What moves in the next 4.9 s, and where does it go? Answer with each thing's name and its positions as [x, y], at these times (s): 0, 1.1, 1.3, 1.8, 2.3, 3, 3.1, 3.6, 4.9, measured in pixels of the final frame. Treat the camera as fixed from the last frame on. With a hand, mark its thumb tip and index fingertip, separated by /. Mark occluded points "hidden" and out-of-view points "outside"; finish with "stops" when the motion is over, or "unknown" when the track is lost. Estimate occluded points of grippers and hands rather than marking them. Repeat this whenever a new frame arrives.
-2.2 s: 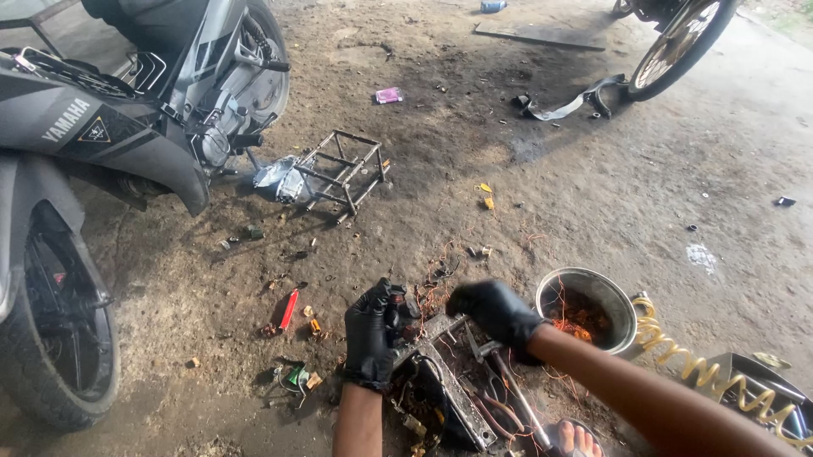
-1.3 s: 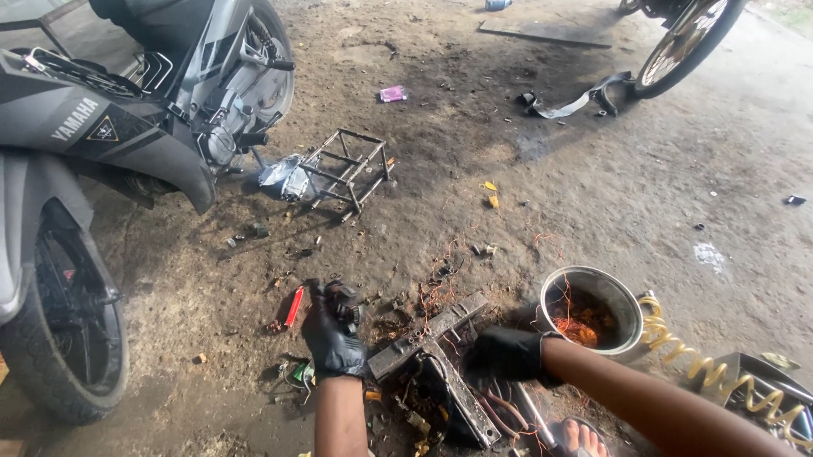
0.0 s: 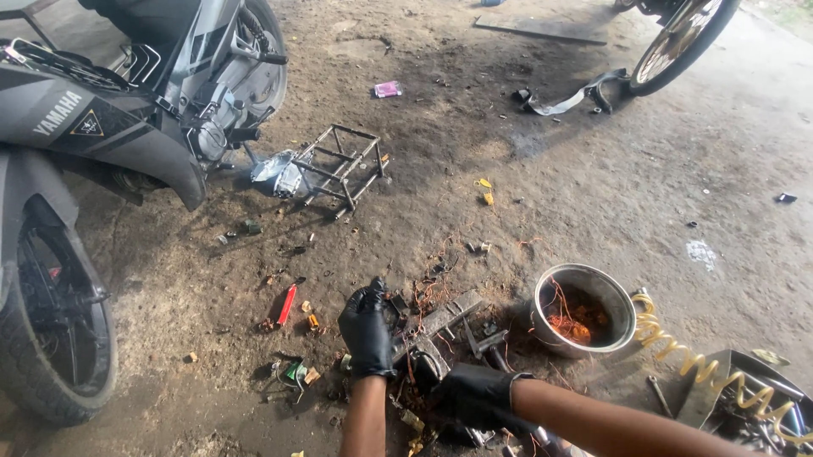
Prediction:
small black component with copper coil: [391, 311] [414, 319] [414, 318] [386, 314] [383, 315] [373, 306] [352, 309] [321, 316] [420, 324]
thin copper wire strand: hidden hidden hidden hidden [418, 324] [424, 315] [425, 313] [428, 307] hidden
left hand: [377, 282]/[385, 302] [407, 290]/[412, 291] [407, 288]/[406, 291] [370, 285]/[370, 288] [377, 284]/[377, 296] [360, 283]/[363, 289] [340, 282]/[341, 290] [292, 291]/[321, 293] [370, 300]/[405, 312]
right hand: [438, 372]/[430, 393] [437, 342]/[423, 343] [441, 328]/[433, 340] [452, 337]/[432, 355] [453, 317]/[435, 317] [489, 274]/[476, 271] [461, 345]/[445, 344] [490, 312]/[499, 314] [435, 348]/[427, 318]

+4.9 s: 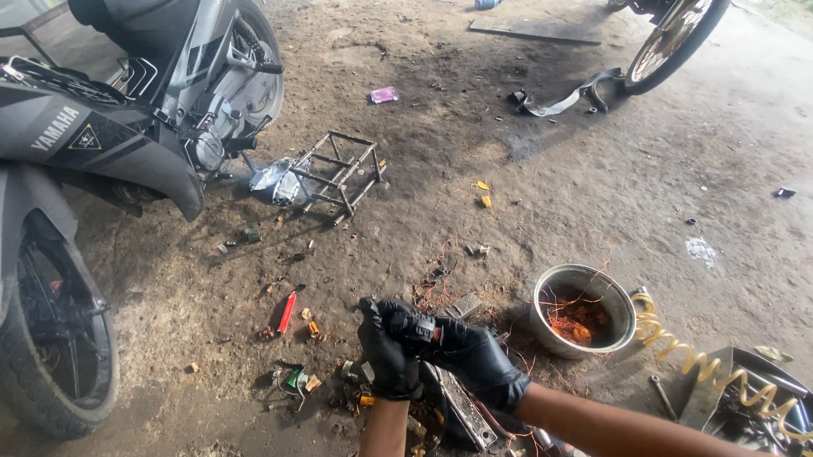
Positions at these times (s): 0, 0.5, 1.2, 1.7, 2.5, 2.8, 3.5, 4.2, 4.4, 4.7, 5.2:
small black component with copper coil: [414, 329] [408, 347] [408, 342] [409, 331] [379, 330] [377, 321] [397, 330] [354, 329] [366, 327] [318, 333] [393, 335]
thin copper wire strand: hidden hidden hidden [431, 344] [426, 327] [434, 303] [414, 350] [415, 328] [414, 323] [415, 335] [415, 355]
left hand: [364, 306]/[398, 317] [376, 293]/[392, 318] [364, 295]/[401, 305] [348, 309]/[378, 308] [328, 300]/[363, 306] [327, 302]/[354, 303] [332, 328]/[364, 309] [306, 304]/[336, 307] [315, 297]/[349, 305] [273, 306]/[291, 328] [342, 297]/[382, 309]
right hand: [429, 352]/[421, 322] [436, 333]/[419, 313] [433, 338]/[422, 328] [437, 333]/[431, 327] [464, 308]/[449, 317] [468, 282]/[459, 281] [427, 359]/[419, 355] [464, 333]/[450, 339] [458, 312]/[435, 315] [459, 381]/[451, 385] [425, 369]/[413, 359]

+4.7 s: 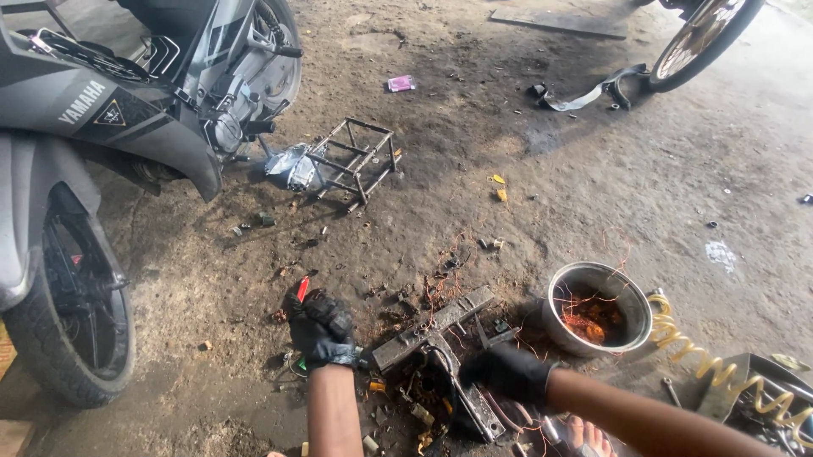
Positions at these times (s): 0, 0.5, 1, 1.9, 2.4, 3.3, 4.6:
small black component with copper coil: [332, 317] [406, 323] [393, 318] [411, 322] [387, 309] [408, 319] [404, 318]
thin copper wire strand: [428, 324] [428, 344] [439, 306] [432, 339] [420, 341] [427, 347] [423, 348]
left hand: [288, 289]/[306, 312] [357, 283]/[397, 297] [348, 278]/[381, 296] [362, 279]/[395, 290] [341, 284]/[370, 291] [353, 281]/[387, 290] [349, 283]/[388, 286]
right hand: [469, 372]/[460, 375] [437, 358]/[425, 348] [470, 284]/[458, 284] [441, 350]/[435, 350] [455, 357]/[444, 359] [447, 362]/[430, 359] [441, 377]/[426, 368]

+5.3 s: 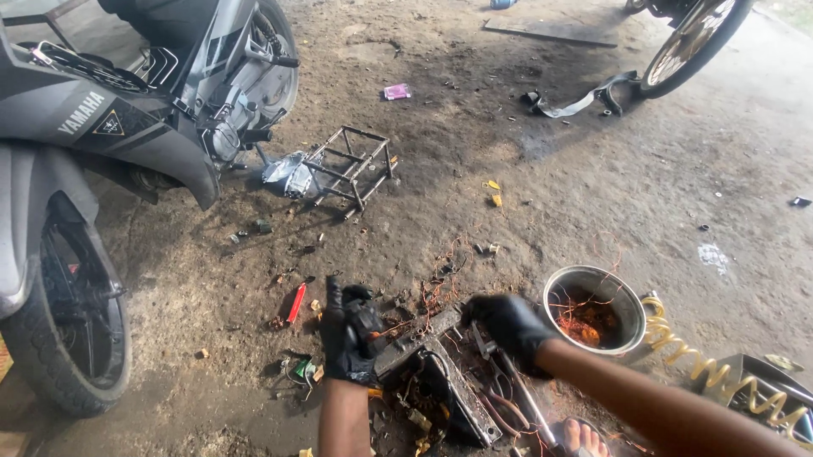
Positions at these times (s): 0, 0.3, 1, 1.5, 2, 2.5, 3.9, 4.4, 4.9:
small black component with copper coil: [366, 325] [400, 339] [410, 326] [370, 316] [406, 333] [394, 322] [404, 330] [378, 329] [377, 319]
thin copper wire strand: [422, 322] [423, 331] [427, 361] [409, 345] [427, 323] [419, 354] [432, 340] [423, 329] [417, 355]
left hand: [329, 283]/[365, 293] [363, 280]/[401, 301] [360, 305]/[382, 296] [315, 290]/[342, 288] [374, 275]/[405, 299] [341, 282]/[382, 295] [364, 282]/[397, 299] [337, 281]/[372, 297] [330, 301]/[354, 290]
right hand: [469, 320]/[458, 324] [436, 322]/[429, 289] [440, 358]/[430, 352] [451, 380]/[437, 367] [444, 348]/[433, 292] [436, 381]/[419, 373] [449, 345]/[443, 349] [473, 320]/[462, 325] [457, 362]/[437, 374]

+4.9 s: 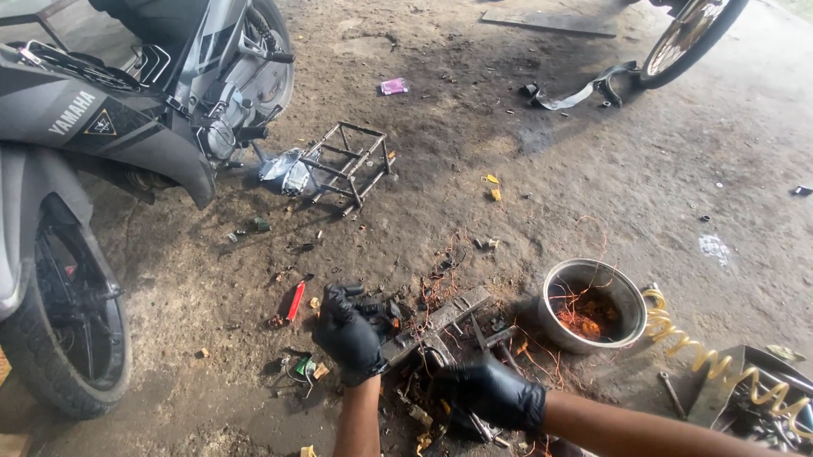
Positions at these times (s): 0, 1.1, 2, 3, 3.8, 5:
small black component with copper coil: [377, 317] [402, 337] [373, 323] [403, 329] [394, 322] [346, 315]
thin copper wire strand: [418, 353] [421, 351] [435, 311] [431, 345] [420, 346] [415, 381]
left hand: [329, 300]/[355, 288] [369, 276]/[402, 300] [334, 280]/[370, 294] [360, 280]/[393, 296] [352, 276]/[384, 294] [305, 285]/[337, 294]
right hand: [458, 360]/[439, 372] [430, 363]/[414, 349] [480, 293]/[473, 295] [447, 349]/[440, 355] [442, 371]/[427, 364] [464, 432]/[471, 442]

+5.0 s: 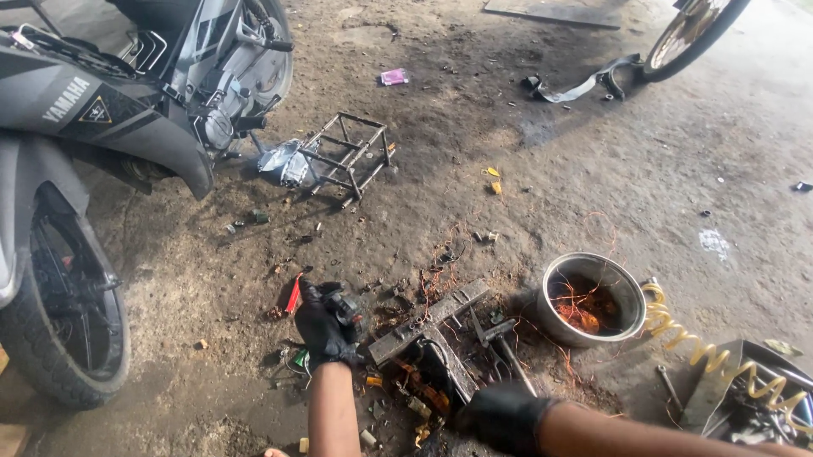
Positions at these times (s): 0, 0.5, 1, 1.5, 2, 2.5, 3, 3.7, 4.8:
small black component with copper coil: [343, 310] [405, 336] [389, 324] [379, 322] [404, 324] [408, 329] [398, 324] [409, 327] [391, 323]
thin copper wire strand: [413, 376] [418, 358] [426, 331] [434, 327] [423, 343] [426, 345] [437, 315] [412, 362] [426, 322]
left hand: [301, 280]/[334, 289] [366, 277]/[403, 298] [351, 276]/[384, 293] [342, 279]/[377, 293] [358, 275]/[393, 292] [375, 274]/[405, 297] [364, 277]/[394, 298] [370, 271]/[403, 294] [354, 276]/[384, 291]
right hand: [462, 426]/[469, 435] [432, 374]/[414, 364] [454, 336]/[449, 339] [481, 334]/[475, 331] [432, 356]/[428, 350] [436, 354]/[431, 354] [456, 316]/[444, 312] [436, 355]/[418, 352] [450, 336]/[444, 295]

